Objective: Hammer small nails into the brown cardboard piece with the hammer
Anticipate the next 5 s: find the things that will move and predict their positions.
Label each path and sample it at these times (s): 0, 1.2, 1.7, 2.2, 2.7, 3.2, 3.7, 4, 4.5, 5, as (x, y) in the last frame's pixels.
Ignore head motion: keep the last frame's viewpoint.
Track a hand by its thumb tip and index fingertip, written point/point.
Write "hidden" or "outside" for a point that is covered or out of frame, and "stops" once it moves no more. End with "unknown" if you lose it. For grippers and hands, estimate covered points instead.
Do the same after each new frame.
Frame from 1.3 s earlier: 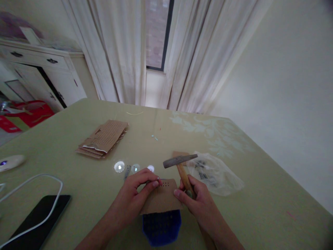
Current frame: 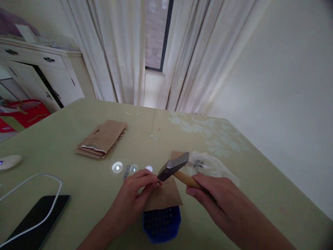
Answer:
hammer with wooden handle: (191, 183) (190, 188) (196, 180) (189, 182) (189, 181) (180, 176) (179, 176) (179, 177) (179, 177) (195, 171)
small silver nail: hidden hidden (158, 183) (152, 188) (152, 185) hidden hidden hidden hidden hidden
small silver nail: hidden hidden hidden hidden (148, 166) (154, 171) (158, 174) (156, 174) (158, 176) (159, 179)
left hand: (156, 182)/(162, 189) (156, 183)/(162, 192) (157, 182)/(161, 189) (153, 170)/(154, 177) (151, 166)/(153, 174) (155, 172)/(158, 177) (159, 178)/(161, 177) (157, 177)/(160, 184) (158, 180)/(163, 183) (159, 182)/(166, 183)
right hand: (186, 189)/(192, 200) (184, 192)/(189, 204) (186, 181)/(193, 192) (174, 185)/(182, 185) (174, 180)/(181, 182) (166, 186)/(174, 181) (165, 184)/(168, 181) (166, 184)/(169, 181) (166, 184)/(167, 180) (192, 175)/(192, 186)

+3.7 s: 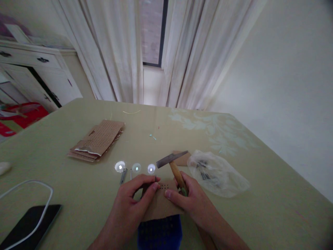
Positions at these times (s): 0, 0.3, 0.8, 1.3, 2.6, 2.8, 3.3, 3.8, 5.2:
hammer with wooden handle: (181, 181) (181, 181) (181, 181) (198, 176) (186, 173) (183, 172) (179, 169) (178, 168) (174, 168)
small silver nail: (156, 179) (154, 180) (156, 182) (158, 186) (151, 193) (152, 194) (151, 191) (151, 188) hidden
small silver nail: hidden hidden hidden hidden hidden (147, 171) (147, 170) (148, 169) (156, 180)
left hand: (158, 183)/(160, 182) (155, 182)/(159, 190) (156, 186)/(162, 189) (157, 189)/(165, 190) (149, 175)/(154, 180) (149, 174)/(153, 182) (148, 173)/(152, 181) (148, 171)/(152, 179) (155, 183)/(161, 183)
right hand: (165, 190)/(169, 185) (165, 190)/(169, 186) (165, 190)/(167, 184) (195, 183)/(195, 194) (181, 176)/(186, 188) (171, 182)/(177, 180) (167, 180)/(174, 177) (167, 175)/(173, 176) (166, 171)/(175, 178)

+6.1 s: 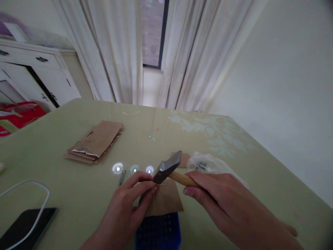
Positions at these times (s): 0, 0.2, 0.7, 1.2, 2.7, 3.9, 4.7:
hammer with wooden handle: (189, 182) (186, 188) (187, 183) (180, 190) (192, 179) (191, 184) (192, 185)
small silver nail: hidden hidden hidden hidden (126, 170) (157, 181) (160, 181)
left hand: (153, 187)/(160, 189) (153, 188)/(159, 194) (159, 195)/(159, 188) (159, 196)/(160, 186) (124, 171)/(122, 175) (152, 182)/(155, 183) (155, 184)/(158, 183)
right hand: (184, 186)/(187, 194) (182, 192)/(189, 201) (181, 188)/(189, 199) (179, 194)/(186, 202) (187, 185)/(194, 191) (186, 190)/(194, 194) (187, 190)/(194, 195)

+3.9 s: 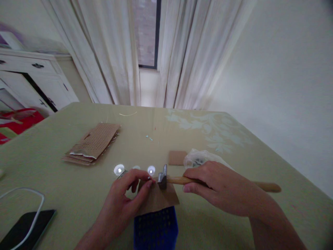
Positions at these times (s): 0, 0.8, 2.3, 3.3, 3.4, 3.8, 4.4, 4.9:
hammer with wooden handle: (186, 181) (186, 181) (185, 179) (182, 181) (180, 182) (179, 183) (186, 174) (188, 171)
small silver nail: (152, 178) (155, 179) (156, 183) hidden hidden hidden (153, 186) (153, 186)
small silver nail: hidden hidden hidden hidden hidden hidden (123, 172) (135, 164)
left hand: (148, 181)/(151, 181) (151, 182)/(154, 181) (152, 184)/(155, 186) (155, 195)/(155, 180) (155, 194)/(154, 178) (154, 194)/(154, 175) (118, 175)/(119, 177) (133, 166)/(135, 163)
right hand: (181, 186)/(189, 190) (182, 187)/(189, 191) (179, 186)/(185, 194) (175, 187)/(184, 193) (176, 187)/(184, 193) (176, 189)/(181, 193) (182, 179)/(184, 182) (185, 176)/(187, 179)

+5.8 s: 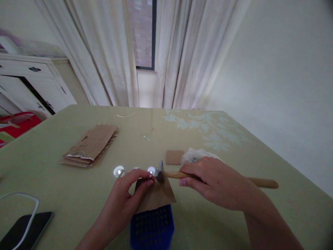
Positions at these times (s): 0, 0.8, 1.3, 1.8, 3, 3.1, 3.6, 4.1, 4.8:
hammer with wooden handle: (182, 176) (182, 174) (182, 173) (180, 176) (177, 180) (177, 179) (186, 164) (190, 160) (183, 165)
perforated brown cardboard piece: (155, 193) (154, 193) (155, 193) (155, 193) (155, 195) (155, 195) (151, 193) (128, 183) (151, 194)
left hand: (151, 179)/(154, 180) (151, 182)/(154, 184) (151, 182)/(154, 184) (152, 183)/(154, 186) (155, 193)/(155, 180) (155, 193)/(156, 180) (146, 176)/(147, 174) (131, 166)/(133, 166) (148, 176)/(151, 179)
right hand: (179, 181)/(189, 184) (177, 178)/(186, 188) (177, 178)/(186, 187) (176, 180)/(186, 188) (174, 185)/(183, 189) (173, 185)/(182, 189) (181, 169)/(193, 181) (185, 164)/(193, 176) (179, 170)/(190, 180)

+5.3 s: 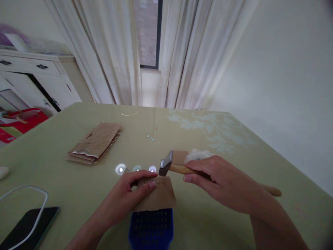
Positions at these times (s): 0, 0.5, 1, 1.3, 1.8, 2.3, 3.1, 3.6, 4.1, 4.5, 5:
hammer with wooden handle: (187, 171) (188, 170) (188, 169) (189, 169) (190, 169) (188, 169) (186, 171) (187, 171) (186, 182) (187, 182) (182, 188)
perforated brown cardboard piece: (154, 194) (154, 195) (154, 195) (154, 195) (153, 197) (151, 205) stops
small silver nail: hidden (144, 185) (144, 185) (144, 185) (143, 189) (140, 197) hidden hidden hidden hidden hidden
small silver nail: hidden (148, 185) (148, 185) (148, 185) (146, 188) (143, 196) hidden hidden hidden hidden hidden
small silver nail: hidden (150, 185) (150, 185) (150, 185) (149, 188) (146, 195) hidden hidden hidden hidden hidden
small silver nail: hidden (153, 185) (153, 185) (153, 185) (151, 188) (149, 195) hidden hidden hidden hidden hidden
small silver nail: hidden (155, 186) (155, 186) (155, 186) (154, 188) (152, 195) hidden hidden hidden hidden hidden
small silver nail: hidden hidden (124, 172) (127, 164) (132, 174) (140, 175) (150, 184) (151, 186) (153, 189) hidden hidden
left hand: (154, 181)/(155, 176) (129, 165)/(129, 166) (121, 173)/(120, 178) (126, 167)/(125, 170) (141, 167)/(141, 174) (140, 172)/(145, 173) (151, 185)/(153, 190) (151, 186)/(154, 192) (153, 189)/(155, 194) (153, 189)/(156, 195) (152, 192)/(158, 200)
right hand: (183, 175)/(193, 184) (184, 176)/(189, 181) (186, 176)/(188, 179) (187, 174)/(189, 179) (186, 174)/(188, 177) (185, 174)/(190, 181) (183, 176)/(191, 182) (185, 175)/(189, 181) (181, 188)/(189, 196) (179, 187)/(189, 198) (180, 194)/(188, 200)

